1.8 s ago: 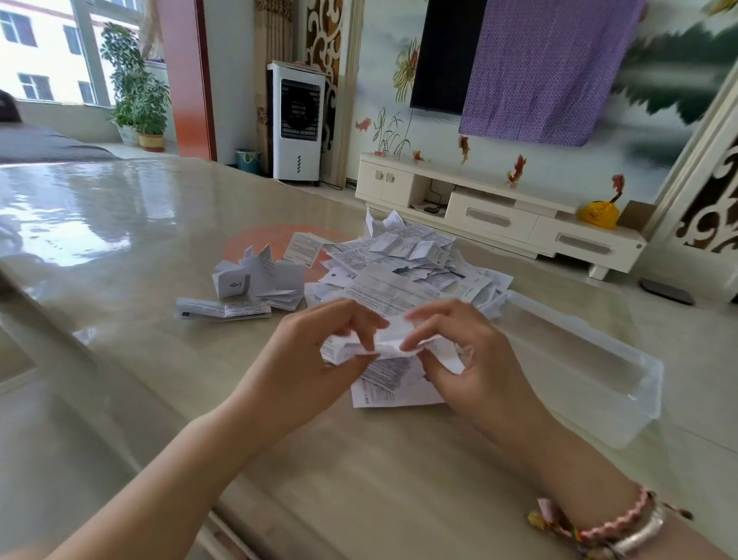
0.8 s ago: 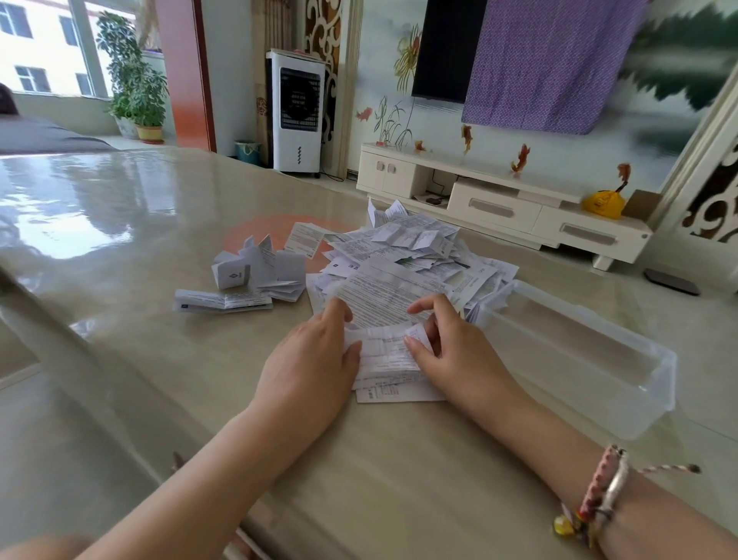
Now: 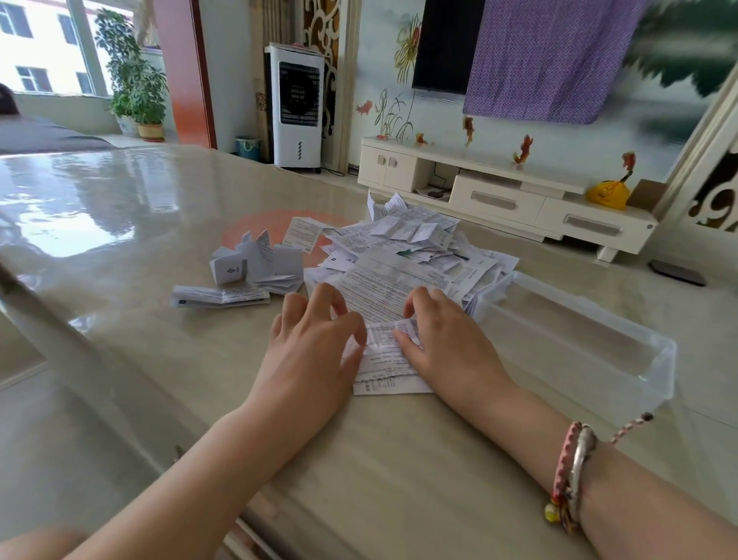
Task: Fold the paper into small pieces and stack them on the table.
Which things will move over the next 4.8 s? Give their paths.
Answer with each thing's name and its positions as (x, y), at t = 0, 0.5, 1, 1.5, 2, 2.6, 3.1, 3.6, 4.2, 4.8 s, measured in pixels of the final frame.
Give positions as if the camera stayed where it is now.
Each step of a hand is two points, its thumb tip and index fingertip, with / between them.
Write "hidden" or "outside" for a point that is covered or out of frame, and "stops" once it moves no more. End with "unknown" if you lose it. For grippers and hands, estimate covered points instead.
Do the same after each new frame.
white leaflet with hexagon logo: (382, 351) (383, 360) (381, 347) (382, 348) (384, 341) (381, 341) (184, 292) (181, 271) (182, 250) (173, 264)
white leaflet with blank back: hidden hidden hidden hidden hidden hidden hidden hidden (380, 232) (333, 271)
left hand: (368, 341)/(368, 332) (395, 376)/(382, 344) (371, 340)/(363, 356) (363, 332)/(363, 310) (361, 338)/(351, 292) (363, 334)/(371, 321) (207, 290)/(221, 278) (190, 275)/(184, 267) (215, 262)/(194, 242) (311, 279)/(279, 216)
right hand: (391, 325)/(404, 312) (394, 371)/(387, 350) (397, 334)/(410, 350) (400, 340)/(403, 318) (404, 345)/(395, 341) (392, 344)/(392, 325) (378, 334)/(370, 322) (327, 279)/(331, 266) (364, 236)/(377, 242) (369, 298)/(349, 285)

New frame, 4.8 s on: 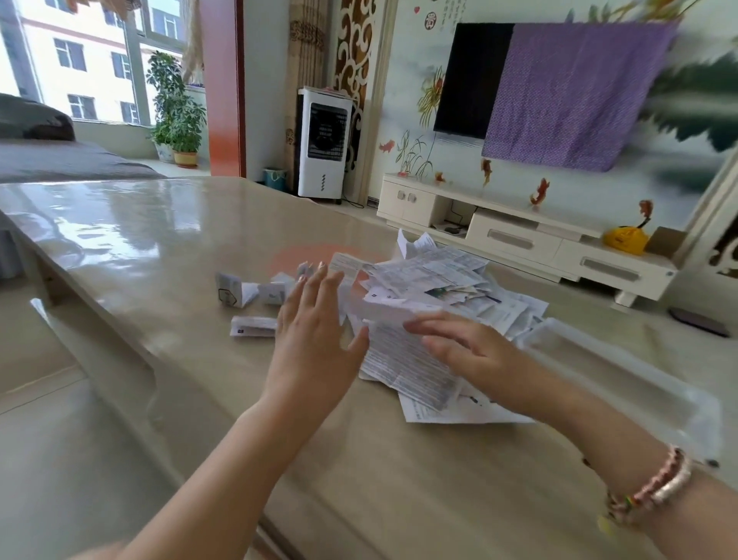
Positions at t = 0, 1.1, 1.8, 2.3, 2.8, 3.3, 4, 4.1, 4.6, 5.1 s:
white leaflet with blank back: (386, 311) (450, 387) (448, 387) (441, 389) (442, 393) (455, 395) (444, 396) (443, 392) (457, 367) (468, 377)
left hand: (367, 317)/(340, 257) (431, 384)/(435, 352) (456, 405)/(435, 397) (420, 368)/(406, 378) (428, 369)/(406, 382) (430, 374)/(415, 355) (432, 399)/(424, 406) (433, 390)/(426, 399) (458, 387)/(452, 351) (448, 376)/(454, 367)
right hand: (421, 338)/(399, 324) (469, 397)/(467, 375) (470, 389)/(471, 399) (455, 373)/(467, 381) (444, 375)/(466, 371) (488, 391)/(484, 368) (458, 410)/(453, 407) (463, 406)/(451, 404) (472, 380)/(460, 375) (467, 367)/(485, 380)

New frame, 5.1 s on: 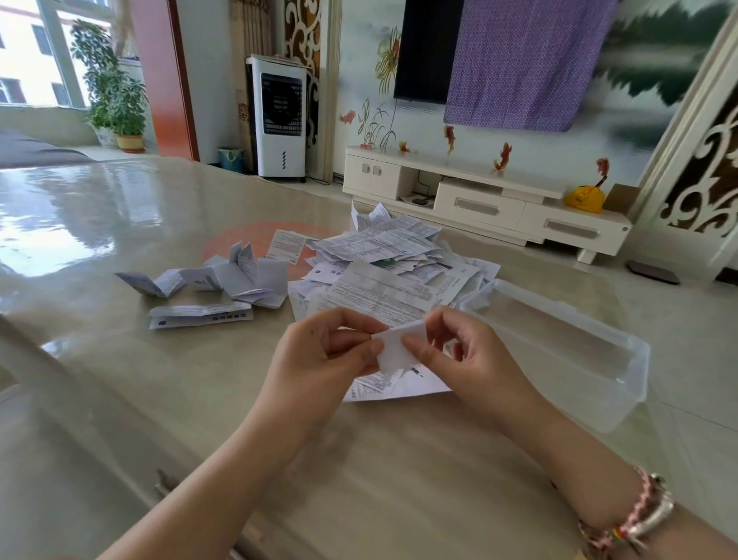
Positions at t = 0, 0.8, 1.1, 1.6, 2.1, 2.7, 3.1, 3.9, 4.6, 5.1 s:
white leaflet with blank back: (399, 348) (241, 329) (249, 318) (273, 325) (258, 309) (251, 313) stops
large white leaflet with dense text: (374, 297) (374, 297) (352, 328) (362, 331) (356, 348) (358, 368) (365, 372) (361, 377) (362, 370) (359, 376)
left hand: (379, 348)/(383, 338) (230, 320)/(221, 310) (239, 315)/(229, 300) (281, 325)/(290, 311) (268, 303)/(274, 296) (343, 354)/(305, 287) (348, 356)/(336, 326) (369, 405)/(365, 364) (345, 349)/(330, 317) (363, 375)/(353, 358)
right hand: (399, 337)/(420, 348) (354, 393)/(364, 339) (371, 382)/(371, 350) (398, 378)/(389, 370) (404, 342)/(403, 350) (393, 345)/(406, 314) (394, 352)/(404, 317) (378, 398)/(375, 376) (394, 358)/(407, 334) (391, 381)/(380, 364)

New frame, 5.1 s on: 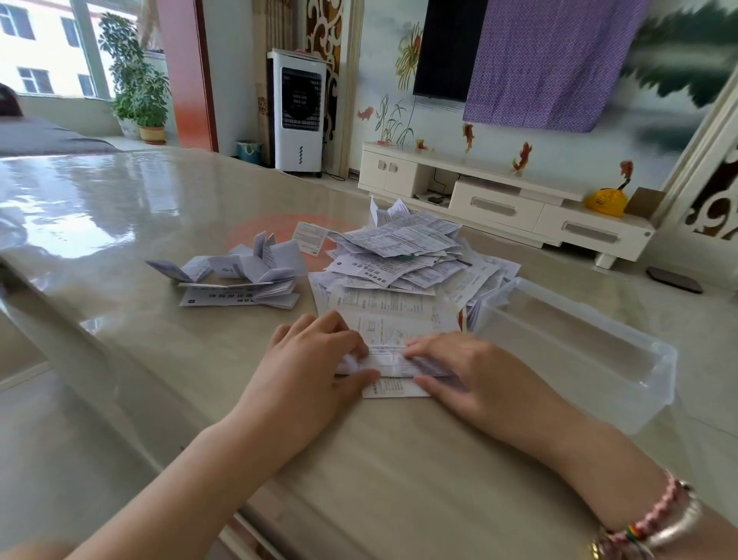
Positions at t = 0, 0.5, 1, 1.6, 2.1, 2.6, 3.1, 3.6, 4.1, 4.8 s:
large white leaflet with dense text: (389, 361) (390, 330) (360, 324) (264, 301) (292, 299) (283, 301) stops
small white printed leaflet: hidden hidden hidden hidden hidden (361, 248) (399, 339) (401, 355) (405, 360) (401, 350)
left hand: (385, 365)/(375, 349) (406, 360)/(390, 297) (339, 317)/(348, 303) (276, 311)/(271, 294) (312, 297)/(308, 266) (319, 298)/(324, 274) (385, 317)/(361, 289) (382, 338)/(385, 309) (417, 373)/(402, 342) (379, 330)/(374, 335)
right hand: (412, 372)/(401, 356) (420, 351)/(406, 350) (419, 346)/(420, 317) (366, 268)/(368, 257) (389, 292)/(378, 278) (372, 263)/(372, 282) (430, 319)/(416, 345) (412, 352)/(423, 335) (412, 377)/(403, 347) (420, 336)/(433, 351)

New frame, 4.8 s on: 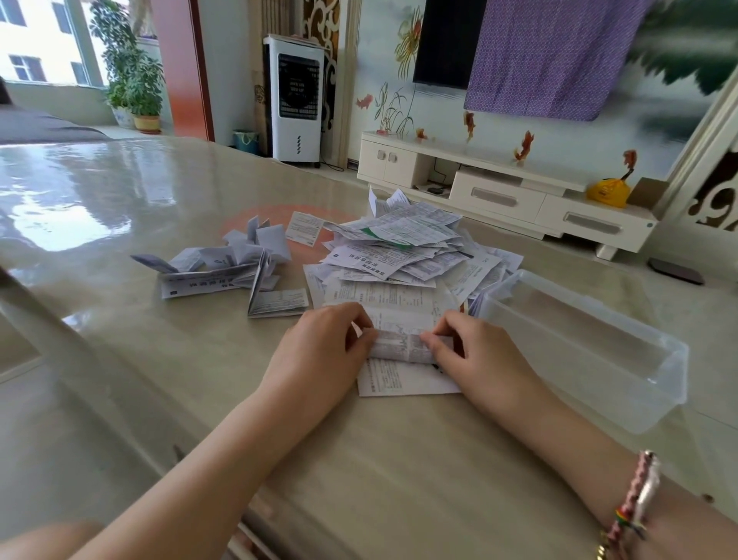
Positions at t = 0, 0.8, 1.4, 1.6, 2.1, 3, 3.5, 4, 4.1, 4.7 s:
large white leaflet with dense text: (272, 296) (272, 296) (272, 296) (272, 296) (272, 296) (272, 296) (266, 287) (289, 284) stops
small white printed leaflet: (400, 346) (406, 347) (393, 333) (403, 323) (407, 343) (267, 313) (239, 261) (259, 243) (259, 242) (262, 277)
white leaflet with green stripe: (408, 231) (408, 231) (408, 231) (408, 231) (408, 231) (408, 231) (395, 221) (392, 248) (374, 267) (409, 329)
left hand: (377, 325)/(372, 330) (390, 338)/(387, 341) (352, 328)/(386, 307) (378, 307)/(380, 295) (394, 335)/(405, 331) (263, 314)/(267, 307) (294, 300)/(262, 284) (298, 285)/(267, 256) (307, 289)/(281, 249) (411, 320)/(394, 329)
right hand: (420, 332)/(434, 347) (408, 338)/(418, 333) (420, 343)/(415, 349) (425, 324)/(418, 332) (405, 335)/(418, 320) (378, 291)/(378, 294) (386, 237)/(397, 236) (408, 259)/(399, 267) (404, 281)/(398, 285) (429, 328)/(436, 322)

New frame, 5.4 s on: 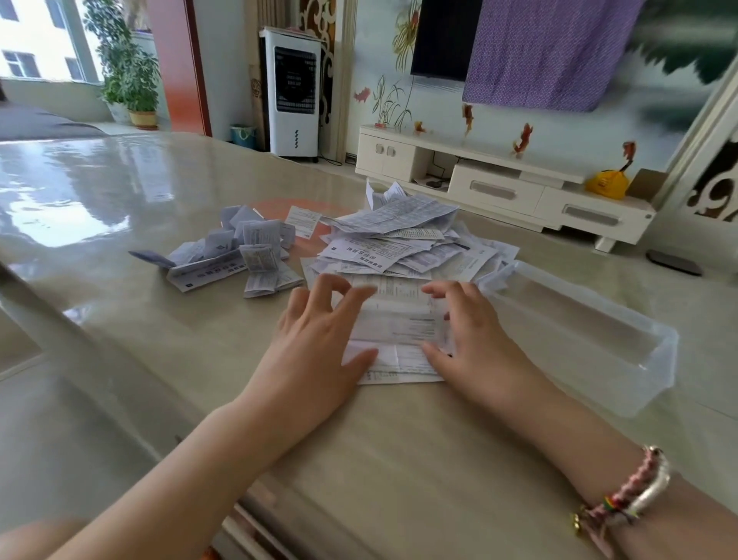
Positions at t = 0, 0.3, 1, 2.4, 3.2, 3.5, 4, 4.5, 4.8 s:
white leaflet with green stripe: (399, 330) (395, 351) (400, 344) (391, 327) (401, 334) (396, 333) (238, 272) (217, 264) (215, 254)
left hand: (379, 344)/(380, 279) (395, 363)/(385, 333) (381, 343)/(387, 343) (393, 338)/(381, 294) (385, 320)/(401, 311) (380, 319)/(381, 316) (221, 277)/(219, 274) (251, 283)/(241, 270) (262, 272)/(248, 257)
right hand: (419, 341)/(418, 287) (401, 371)/(394, 341) (416, 335)/(416, 340) (414, 334)/(412, 341) (405, 321)/(421, 307) (403, 318)/(424, 339) (395, 326)/(397, 338) (394, 335)/(392, 345) (382, 318)/(381, 330)

